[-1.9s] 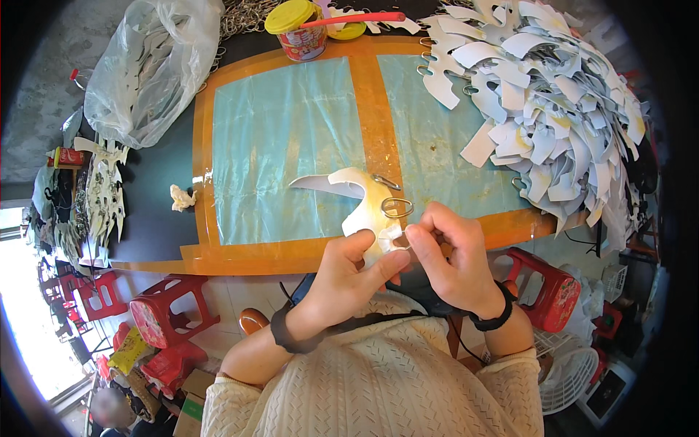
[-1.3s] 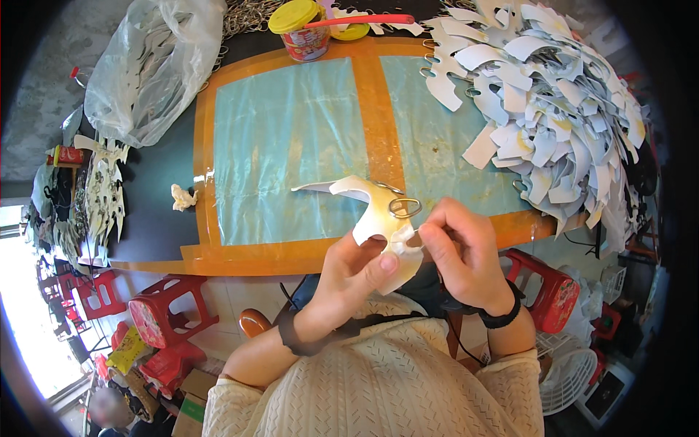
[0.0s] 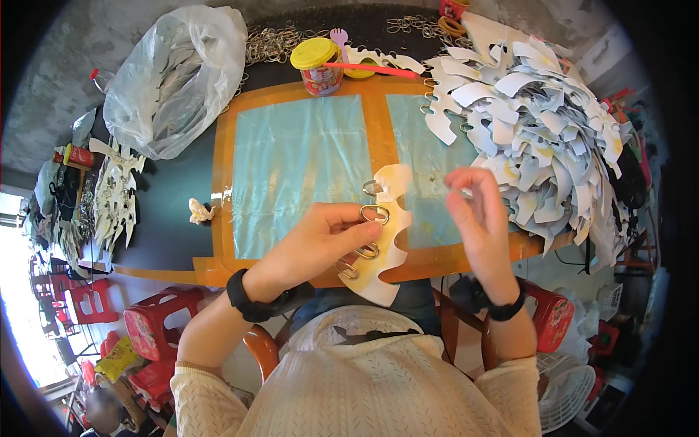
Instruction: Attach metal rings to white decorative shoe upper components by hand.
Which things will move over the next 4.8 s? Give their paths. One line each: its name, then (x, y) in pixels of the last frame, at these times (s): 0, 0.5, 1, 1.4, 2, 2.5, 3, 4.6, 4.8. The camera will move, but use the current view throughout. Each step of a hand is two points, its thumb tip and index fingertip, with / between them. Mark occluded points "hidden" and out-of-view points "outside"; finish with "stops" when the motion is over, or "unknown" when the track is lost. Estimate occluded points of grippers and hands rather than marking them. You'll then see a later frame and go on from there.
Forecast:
white scalloped shoe upper piece with metal rings: (387, 236) (386, 232) (385, 237) (388, 228) (390, 222) (363, 222) (370, 218) (380, 239) (383, 234)
left hand: (382, 231)/(387, 234) (350, 214)/(375, 222) (377, 232)/(391, 229) (376, 228)/(373, 205) (371, 238)/(361, 176) (343, 211)/(332, 167) (362, 231)/(361, 185) (372, 235)/(360, 194) (373, 233)/(362, 183)
right hand: (443, 199)/(448, 183) (388, 229)/(414, 216) (388, 240)/(416, 219) (394, 227)/(397, 201) (387, 218)/(402, 197) (420, 195)/(393, 183) (380, 224)/(397, 186) (395, 237)/(405, 211) (394, 227)/(405, 216)

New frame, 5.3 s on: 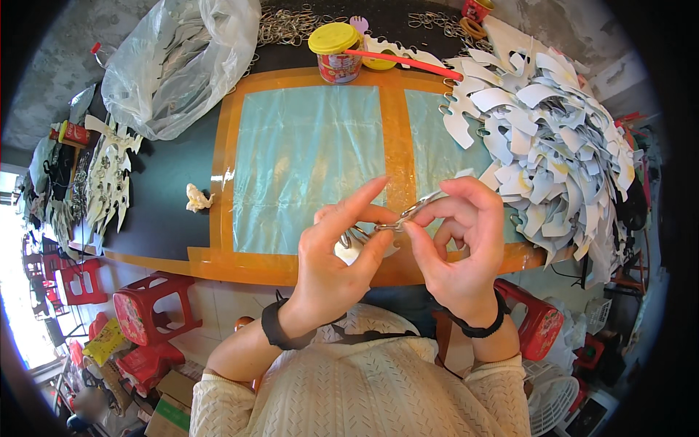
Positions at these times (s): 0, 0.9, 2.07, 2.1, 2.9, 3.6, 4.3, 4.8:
white scalloped shoe upper piece with metal rings: (395, 226) (394, 222) (394, 228) (394, 230) (389, 239) stops
left hand: (385, 237)/(379, 179) (384, 218)/(360, 163) (385, 216)/(385, 211) (387, 217)/(385, 213) (383, 212)/(386, 214) (386, 210)/(389, 207) (390, 219)/(388, 218) (391, 220)/(388, 219)
right hand: (413, 226)/(444, 184) (433, 215)/(465, 159) (469, 199)/(499, 156) (454, 209)/(480, 166) (413, 233)/(426, 175) (413, 232)/(418, 178) (410, 234)/(408, 192) (410, 234)/(410, 193)

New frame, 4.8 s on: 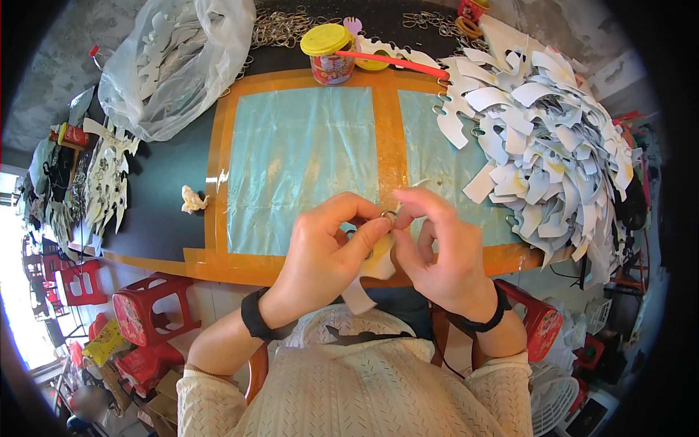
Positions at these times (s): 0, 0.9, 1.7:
white scalloped shoe upper piece with metal rings: (382, 244) (387, 264) (394, 243)
left hand: (382, 222)/(379, 221) (397, 240)/(392, 247) (385, 238)/(386, 206)
right hand: (402, 236)/(400, 195) (402, 267)/(393, 248) (390, 288)/(364, 273)

